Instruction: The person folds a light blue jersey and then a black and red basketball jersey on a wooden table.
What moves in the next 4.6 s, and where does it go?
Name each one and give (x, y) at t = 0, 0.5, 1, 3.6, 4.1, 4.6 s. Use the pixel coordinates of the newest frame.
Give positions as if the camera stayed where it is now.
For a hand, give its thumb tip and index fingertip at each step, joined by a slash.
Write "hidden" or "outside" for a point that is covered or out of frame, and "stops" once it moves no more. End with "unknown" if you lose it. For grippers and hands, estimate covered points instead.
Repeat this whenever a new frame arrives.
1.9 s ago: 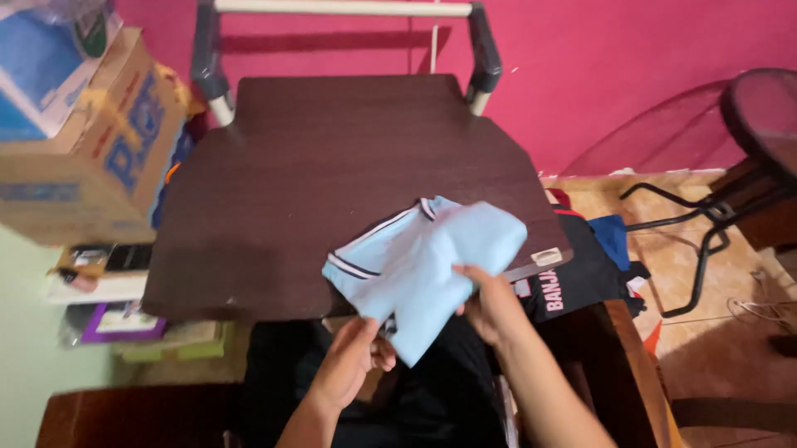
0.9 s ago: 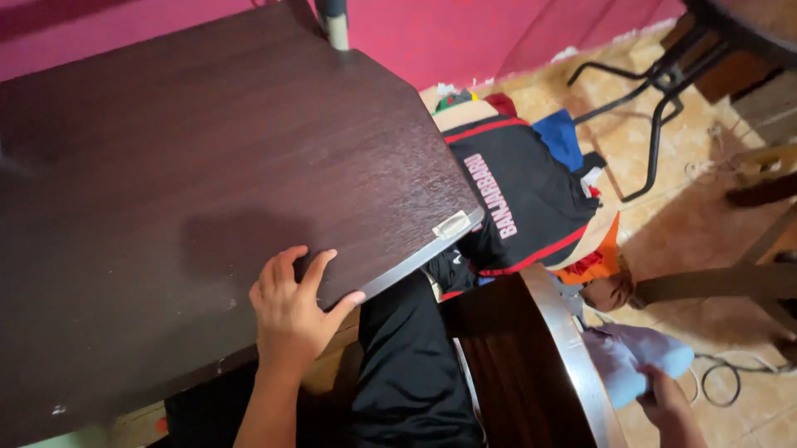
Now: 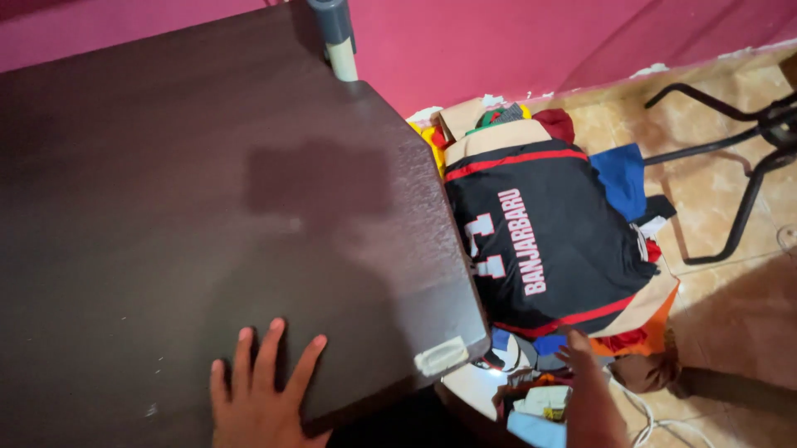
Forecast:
black and red basketball jersey: (542, 240) (542, 240) (540, 249) (458, 258) (117, 278) (78, 341)
left hand: (333, 426)/(316, 338) (321, 404)/(308, 348) (322, 397)/(307, 350) outside outside outside
right hand: (562, 334)/(562, 324) (544, 315)/(545, 313) (547, 315)/(550, 318) unknown

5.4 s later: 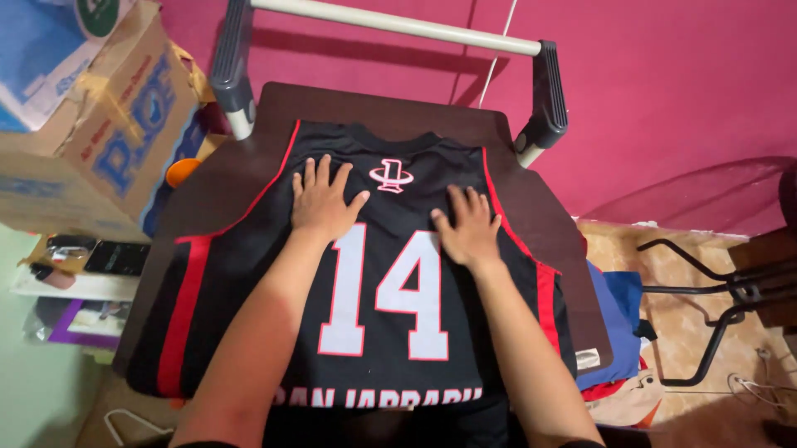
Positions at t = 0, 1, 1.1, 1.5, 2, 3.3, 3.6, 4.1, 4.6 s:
black and red basketball jersey: (367, 311) (382, 246) (380, 247) (382, 238) (383, 232) (383, 244) stops
left hand: (365, 190)/(347, 165) (370, 116)/(358, 95) (372, 121)/(354, 94) (379, 111)/(358, 89) (393, 116)/(379, 89) (375, 194)/(360, 164) (370, 201)/(359, 170) (364, 197)/(356, 167) (365, 199)/(362, 171)
right hand: (435, 214)/(450, 190) (432, 132)/(447, 112) (425, 130)/(439, 109) (420, 110)/(439, 99) (400, 125)/(404, 97) (398, 196)/(406, 169) (405, 204)/(415, 177) (405, 201)/(414, 171) (417, 193)/(433, 167)

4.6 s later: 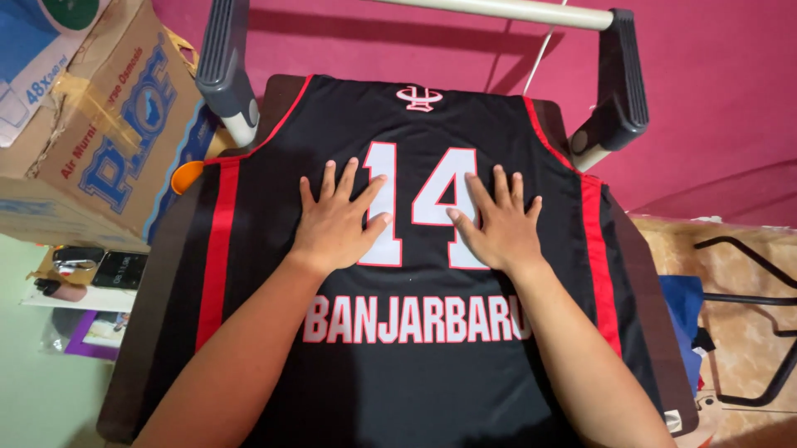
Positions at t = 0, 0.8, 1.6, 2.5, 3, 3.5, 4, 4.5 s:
left hand: (387, 216)/(383, 179) (390, 225)/(395, 196) (407, 245)/(413, 211) (408, 234)/(411, 205) (345, 192)/(337, 164) (345, 190)/(336, 160) (357, 196)/(334, 159) (341, 234)/(321, 205)
right hand: (452, 209)/(471, 174) (464, 223)/(459, 212) (479, 211)/(478, 207) (472, 295)/(460, 258) (403, 210)/(393, 182) (364, 261)/(371, 214) (383, 309)/(390, 256) (571, 351)/(603, 319)

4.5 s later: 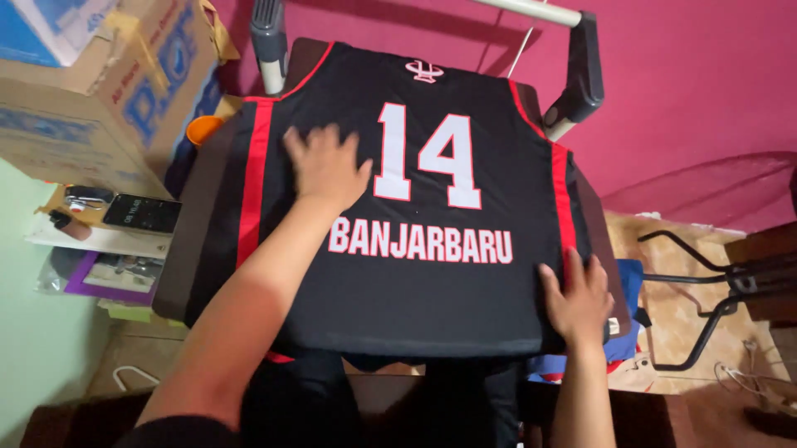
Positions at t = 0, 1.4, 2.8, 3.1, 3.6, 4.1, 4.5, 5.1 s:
black and red basketball jersey: (413, 209) (426, 274) (433, 250) (419, 218) (415, 210) (434, 242) (424, 226) (415, 221)
left hand: (366, 167)/(350, 143) (175, 427)/(199, 375) (151, 281)/(146, 238) (200, 216)/(179, 194) (224, 189)/(219, 194) outside/(53, 424) (184, 230)/(190, 229) (238, 227)/(220, 193)
right hand: (544, 271)/(569, 250) (608, 438)/(632, 404) (683, 324)/(676, 311) (609, 270)/(613, 260) (580, 230)/(585, 225) (756, 416)/(745, 429) (630, 266)/(633, 262) (563, 263)/(570, 258)

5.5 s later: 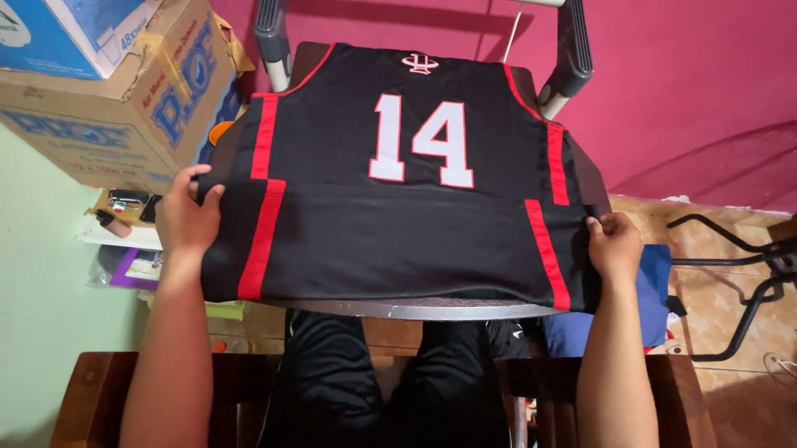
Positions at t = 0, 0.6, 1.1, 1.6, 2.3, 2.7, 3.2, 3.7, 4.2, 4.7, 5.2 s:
black and red basketball jersey: (411, 189) (415, 187) (413, 187) (415, 193) (415, 193) (415, 193) (415, 193) (415, 193) (413, 194) (425, 228) (423, 219)
left hand: (219, 189)/(208, 171) (213, 276)/(192, 263) (198, 287)/(193, 286) (280, 278)/(264, 266) (303, 264)/(283, 225) (306, 254)/(277, 215) (339, 219)/(319, 185) (206, 296)/(176, 290) (198, 294)/(160, 281) (172, 330)/(139, 313) (207, 315)/(211, 301)
right hand: (590, 219)/(600, 219) (621, 302)/(629, 300) (608, 309)/(617, 310) (527, 310)/(543, 287) (505, 315)/(524, 276) (552, 306)/(558, 295) (516, 243)/(537, 219) (599, 320)/(627, 317) (604, 310)/(627, 308) (647, 354)/(662, 337) (615, 351)/(612, 338)

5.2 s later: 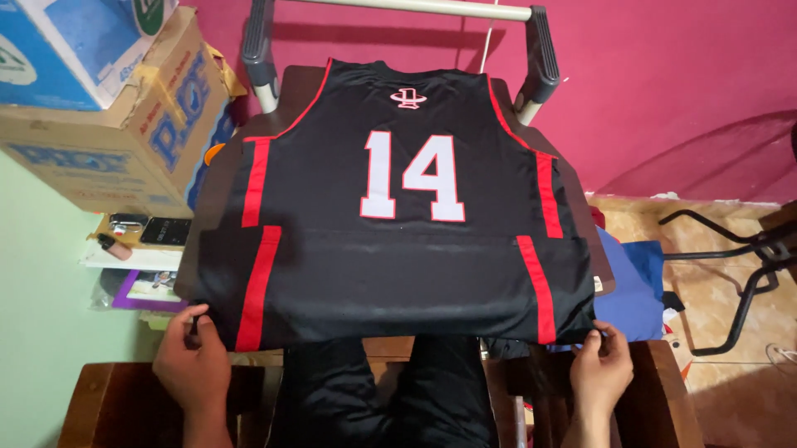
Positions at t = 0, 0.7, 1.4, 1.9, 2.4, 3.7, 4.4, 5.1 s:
left hand: (201, 321)/(205, 307) (288, 270)/(263, 238) (292, 245)/(265, 217) (295, 226)/(272, 200) (297, 224)/(270, 197) (290, 225)/(274, 208) (234, 232)/(229, 218) (228, 220)/(216, 209)
right hand: (597, 337)/(594, 325) (529, 268)/(545, 250) (525, 248)/(545, 230) (517, 246)/(545, 220) unknown

